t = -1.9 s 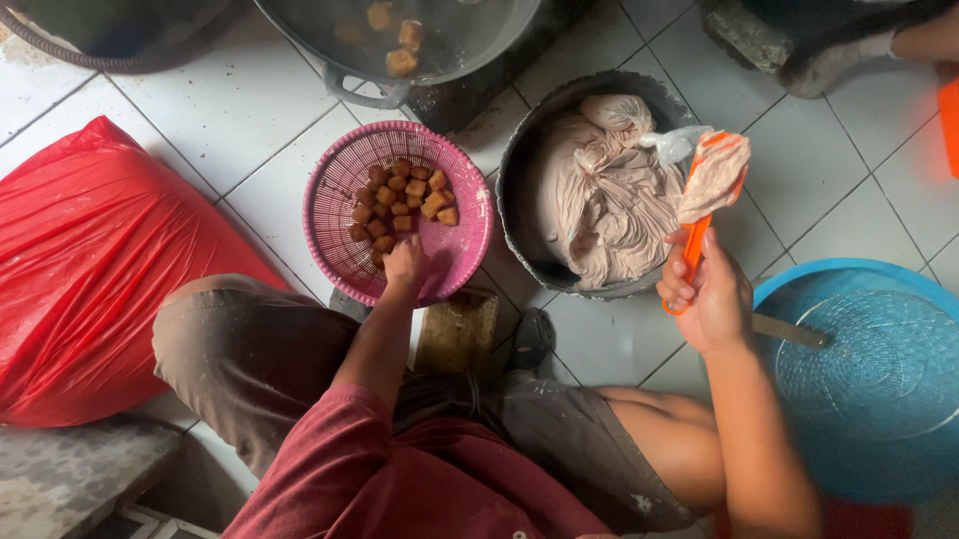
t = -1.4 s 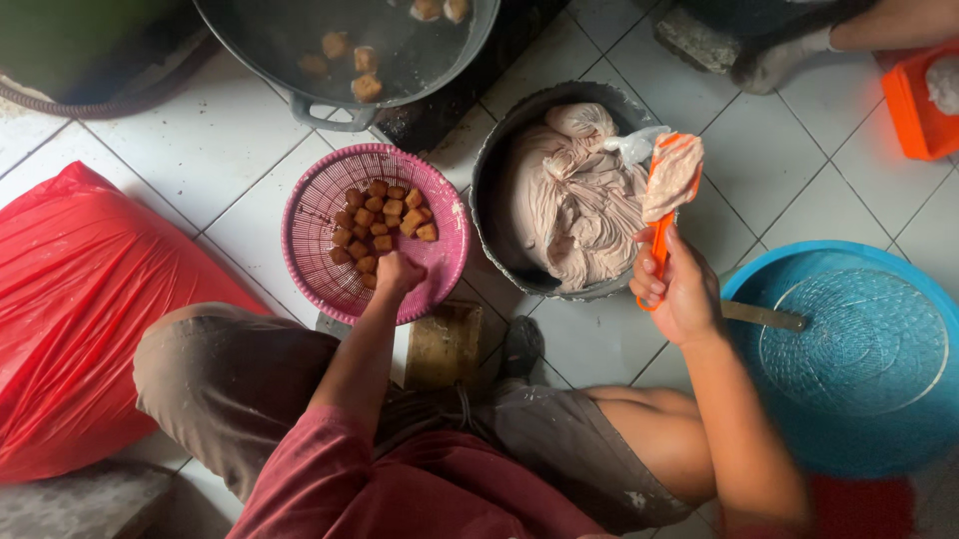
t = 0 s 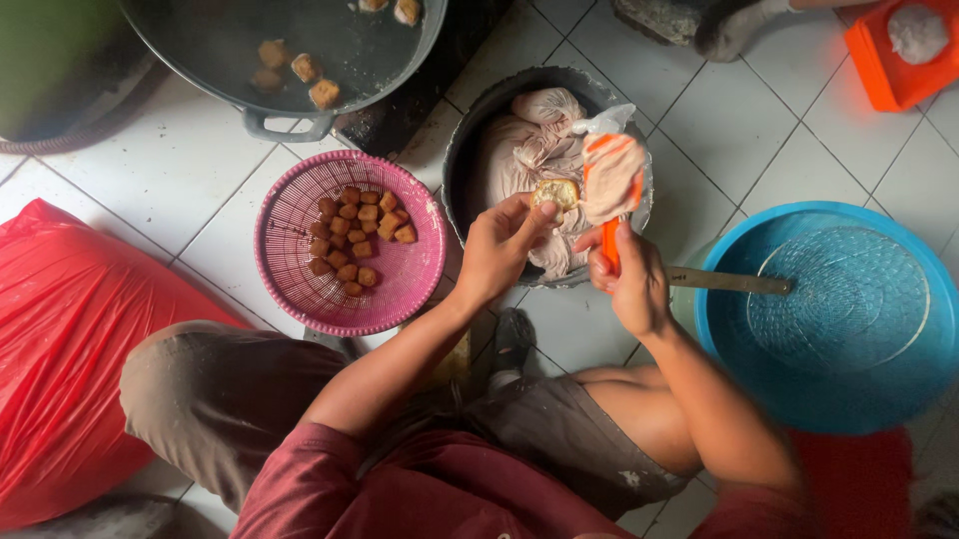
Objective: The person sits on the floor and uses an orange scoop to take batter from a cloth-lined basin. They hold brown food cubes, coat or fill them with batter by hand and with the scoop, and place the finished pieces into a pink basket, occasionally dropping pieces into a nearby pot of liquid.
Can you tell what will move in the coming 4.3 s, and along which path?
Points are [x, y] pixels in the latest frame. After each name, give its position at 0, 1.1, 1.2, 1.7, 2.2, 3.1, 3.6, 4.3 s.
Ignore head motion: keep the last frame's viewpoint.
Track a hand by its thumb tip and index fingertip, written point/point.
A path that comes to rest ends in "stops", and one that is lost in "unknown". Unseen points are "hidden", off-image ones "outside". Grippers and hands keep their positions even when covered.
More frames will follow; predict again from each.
orange plastic scoop: [611, 202] [595, 201] [608, 191] [579, 196] [576, 192] [539, 240] [538, 236] [625, 161]
brown fried tofu cube: [556, 193] [519, 189] [504, 177] [496, 181] [321, 81] hidden hidden hidden
left hand: [552, 207]/[560, 213] [525, 202]/[517, 177] [509, 193]/[496, 167] [505, 197]/[493, 177] [345, 110]/[350, 97] [387, 292]/[368, 274] [405, 283]/[390, 281] [474, 188]/[470, 176]
right hand: [625, 226]/[582, 250] [602, 226]/[617, 219] [617, 216]/[626, 215] [599, 225]/[593, 234] [598, 224]/[579, 240] [546, 251]/[546, 252] [538, 248]/[533, 241] [602, 189]/[611, 191]

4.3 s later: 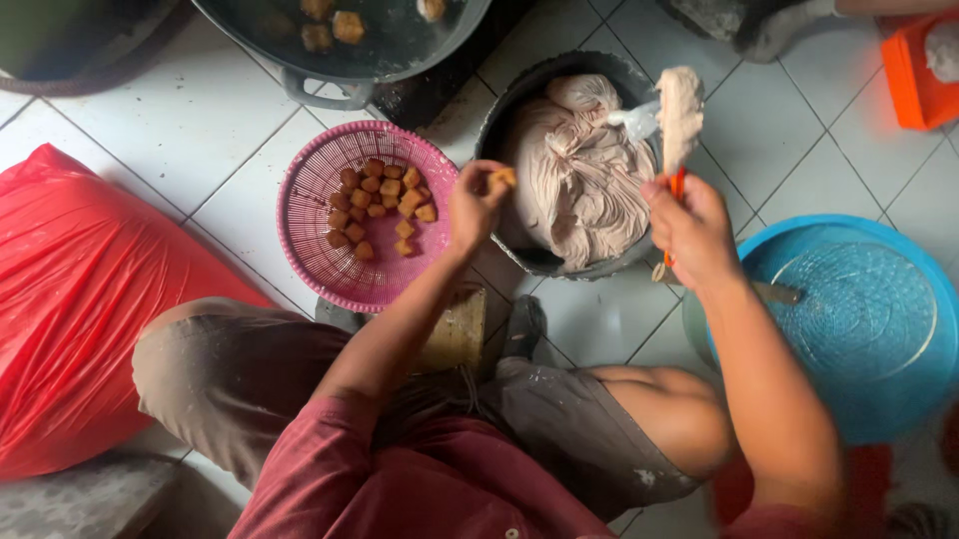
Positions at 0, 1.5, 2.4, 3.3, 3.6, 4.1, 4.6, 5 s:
orange plastic scoop: [676, 162] [653, 211] [649, 208] [654, 203] [660, 201] [678, 196] [680, 196] [643, 205]
brown fried tofu cube: [502, 178] [617, 190] [591, 196] [490, 142] [410, 31] stops
brown fried tofu cube: [403, 247] [403, 247] [403, 247] [403, 247] hidden hidden hidden [581, 218]
left hand: [508, 173]/[505, 160] [577, 195]/[589, 198] [593, 216]/[595, 176] [495, 145]/[509, 143] [445, 67]/[448, 52] [431, 235]/[417, 212] [409, 218]/[403, 208] [570, 212]/[569, 203]
right hand: [648, 188]/[656, 191] [667, 228]/[637, 247] [658, 237]/[677, 223] [666, 224]/[642, 229] [671, 223]/[645, 228] [698, 214]/[660, 226] [697, 216]/[661, 226] [625, 242]/[622, 243]

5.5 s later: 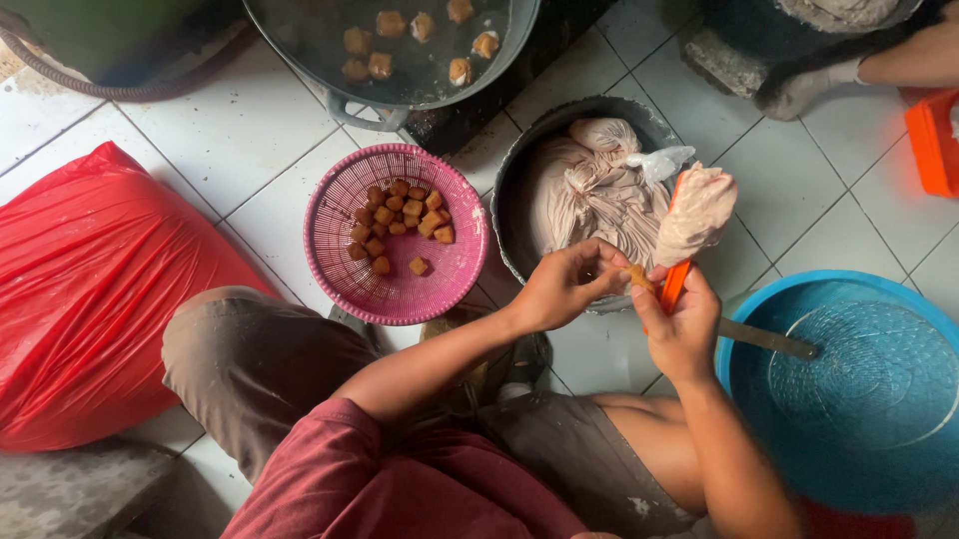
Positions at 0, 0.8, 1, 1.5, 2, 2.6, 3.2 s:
orange plastic scoop: [685, 244] [680, 247] [654, 254] [672, 254] [648, 246] [619, 243] [661, 247]
brown fried tofu cube: [637, 277] [610, 233] [615, 233] [619, 246] [563, 196] [542, 187] [467, 71]
left hand: [621, 278]/[622, 270] [596, 237]/[605, 241] [601, 245]/[604, 239] [592, 246]/[615, 227] [569, 213]/[557, 186] [550, 195]/[554, 182] [427, 170]/[435, 164]
right hand: [638, 289]/[653, 281] [694, 273]/[651, 284] [670, 281]/[633, 286] [676, 275]/[679, 270] [657, 275]/[669, 264] [642, 279]/[625, 281] [682, 266]/[645, 276]

